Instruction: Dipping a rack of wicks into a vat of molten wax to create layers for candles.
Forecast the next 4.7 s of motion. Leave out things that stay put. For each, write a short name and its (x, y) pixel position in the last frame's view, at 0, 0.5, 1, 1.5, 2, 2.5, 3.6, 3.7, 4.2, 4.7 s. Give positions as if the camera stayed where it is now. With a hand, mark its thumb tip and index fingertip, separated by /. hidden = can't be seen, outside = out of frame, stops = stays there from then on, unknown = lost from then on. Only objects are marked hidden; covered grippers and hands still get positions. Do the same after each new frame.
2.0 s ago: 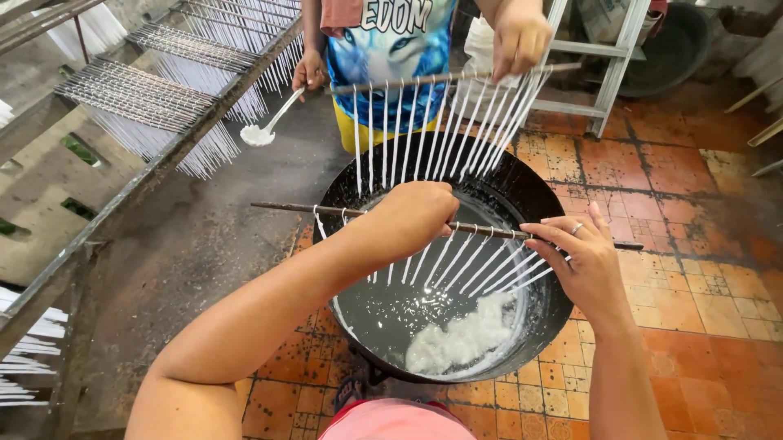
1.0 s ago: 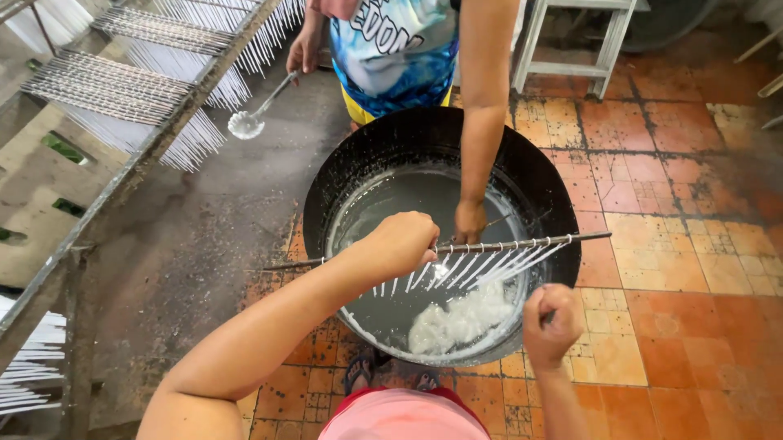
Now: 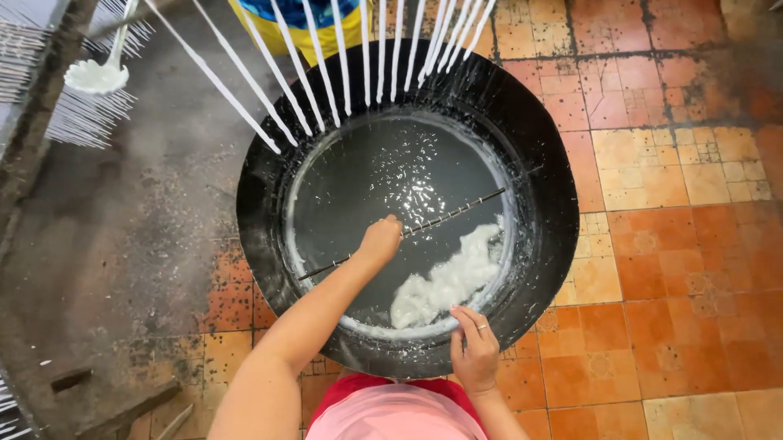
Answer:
wooden rod with hanging white wicks: (404, 235) (403, 233) (420, 236) (438, 305) (436, 318) (425, 287) (418, 253) (420, 252) (434, 282) (428, 316)
left hand: (398, 238)/(394, 237) (400, 236)/(394, 234) (405, 242)/(399, 231) (412, 294)/(403, 285) (426, 313)/(416, 299) (414, 281)/(407, 268) (413, 260)/(408, 259) (417, 258)/(410, 257) (426, 278)/(421, 271) (417, 310)/(406, 295)
right hand: (465, 325)/(451, 309) (464, 326)/(455, 312) (515, 282)/(519, 267) (509, 318)/(511, 302) (505, 320)/(500, 308) (501, 297)/(509, 276) (469, 328)/(458, 318) (468, 328)/(458, 317) (485, 287)/(492, 262) (501, 319)/(496, 305)

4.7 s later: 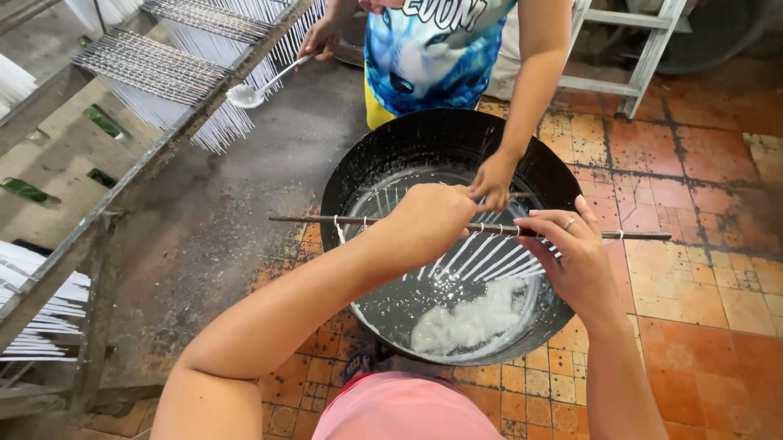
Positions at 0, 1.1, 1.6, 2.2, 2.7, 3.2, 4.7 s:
wooden rod with hanging white wicks: (470, 232) (482, 229) (484, 231) (478, 240) (469, 251) (466, 254) (458, 262)
left hand: (462, 230)/(457, 217) (429, 223)/(426, 210) (406, 221)/(405, 212) (475, 238)/(474, 225) (462, 251)/(458, 245) (457, 253)/(453, 247) (452, 264)/(443, 257)
right hand: (521, 238)/(518, 223) (536, 238)/(535, 225) (542, 240)/(541, 228) (527, 249)/(527, 235) (517, 258)/(517, 247) (529, 265)/(530, 253) (571, 276)/(573, 268)

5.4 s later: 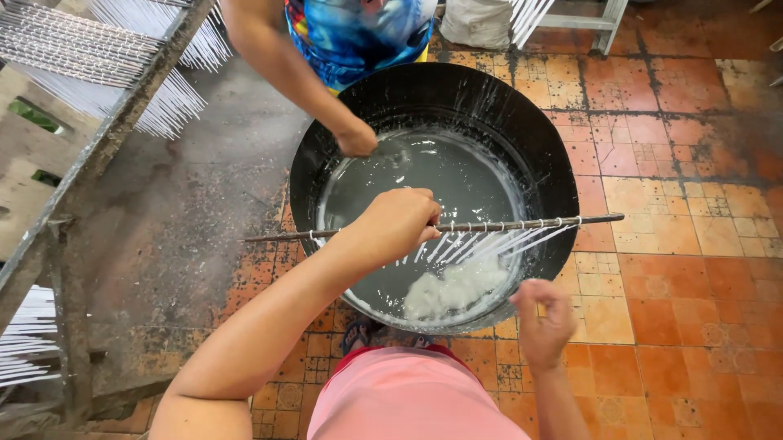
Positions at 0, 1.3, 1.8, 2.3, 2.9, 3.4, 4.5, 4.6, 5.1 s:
wooden rod with hanging white wicks: (438, 232) (422, 215) (420, 235) (431, 197) (446, 204) (446, 242) (436, 222) (431, 209) (418, 213)
left hand: (435, 234)/(426, 230) (422, 223)/(417, 216) (419, 238)/(412, 239) (427, 199)/(423, 197) (438, 201)/(427, 202) (439, 245)/(430, 241) (427, 222)/(422, 220) (426, 213)/(415, 209) (416, 219)/(410, 214)
right hand: (523, 289)/(527, 291) (454, 284)/(454, 280) (454, 280)/(454, 276) (454, 293)/(454, 294) (453, 302)/(455, 302) (452, 300)/(456, 304) (454, 296)/(457, 306) stops

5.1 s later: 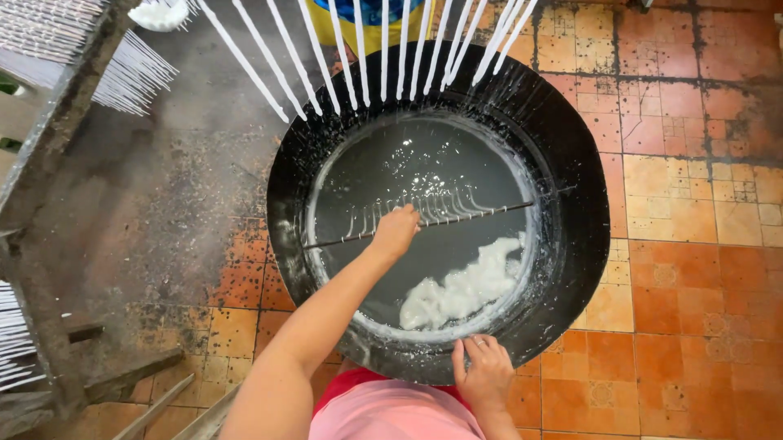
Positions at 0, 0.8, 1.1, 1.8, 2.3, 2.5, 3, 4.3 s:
wooden rod with hanging white wicks: (420, 224) (428, 226) (437, 225) (473, 293) (471, 297) (463, 295) (435, 221) (413, 189)
left hand: (417, 230)/(411, 226) (420, 230)/(414, 230) (432, 226)/(423, 224) (461, 287)/(448, 278) (452, 295)/(436, 284) (450, 291)/(438, 278) (427, 221)/(418, 218) (396, 197)/(404, 196)
right hand: (459, 342)/(461, 350) (460, 343)/(463, 351) (475, 331)/(473, 326) (536, 300)/(538, 286) (539, 308)/(540, 294) (529, 305)/(529, 291) (467, 338)/(473, 315) (473, 310)/(475, 299)

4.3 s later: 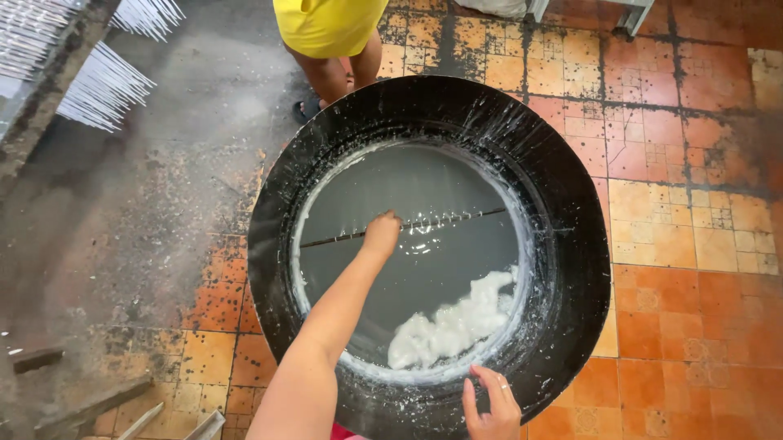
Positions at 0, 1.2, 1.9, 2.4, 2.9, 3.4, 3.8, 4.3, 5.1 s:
wooden rod with hanging white wicks: (404, 226) (484, 328) (468, 354) (441, 245) (415, 213) (406, 232) (417, 215) (454, 235) outside
left hand: (385, 233)/(394, 233) (468, 317)/(446, 320) (462, 346)/(444, 341) (436, 242)/(425, 238) (409, 219)/(403, 216) (402, 237)/(397, 237) (410, 218)/(404, 218) (445, 237)/(434, 231) (450, 424)/(441, 423)
right hand: (469, 381)/(472, 368) (469, 418)/(461, 399) (476, 417)/(462, 415) (477, 408)/(475, 394) (477, 393)/(473, 386) (473, 382)/(469, 376) (470, 393)/(470, 383) (469, 410)/(469, 393) outside

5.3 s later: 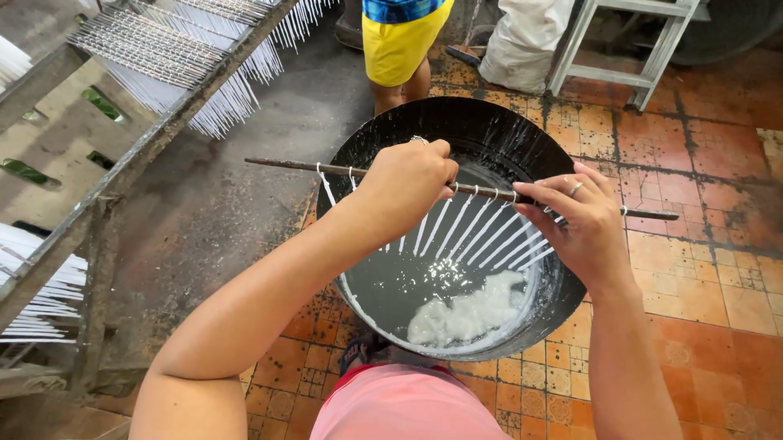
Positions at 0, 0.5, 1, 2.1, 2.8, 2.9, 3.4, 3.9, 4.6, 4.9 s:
wooden rod with hanging white wicks: (461, 197) (454, 203) (457, 219) (454, 191) (440, 203) (439, 207) (441, 203) (464, 183) (489, 198) (475, 208)
left hand: (445, 194)/(440, 183) (439, 204)/(434, 184) (400, 211)/(399, 201) (455, 191)/(450, 186) (441, 206)/(438, 201) (439, 209)/(433, 207) (443, 206)/(437, 204) (465, 182)/(458, 178) (490, 196)/(479, 186) (478, 208)/(470, 201)
right hand: (519, 207)/(518, 188) (512, 210)/(511, 197) (513, 228)/(512, 216) (482, 286)/(484, 274) (482, 289)/(482, 284) (482, 289)/(483, 286) (483, 286)/(481, 281) (482, 303)/(480, 297) (473, 320)/(471, 324) (485, 316)/(479, 336)

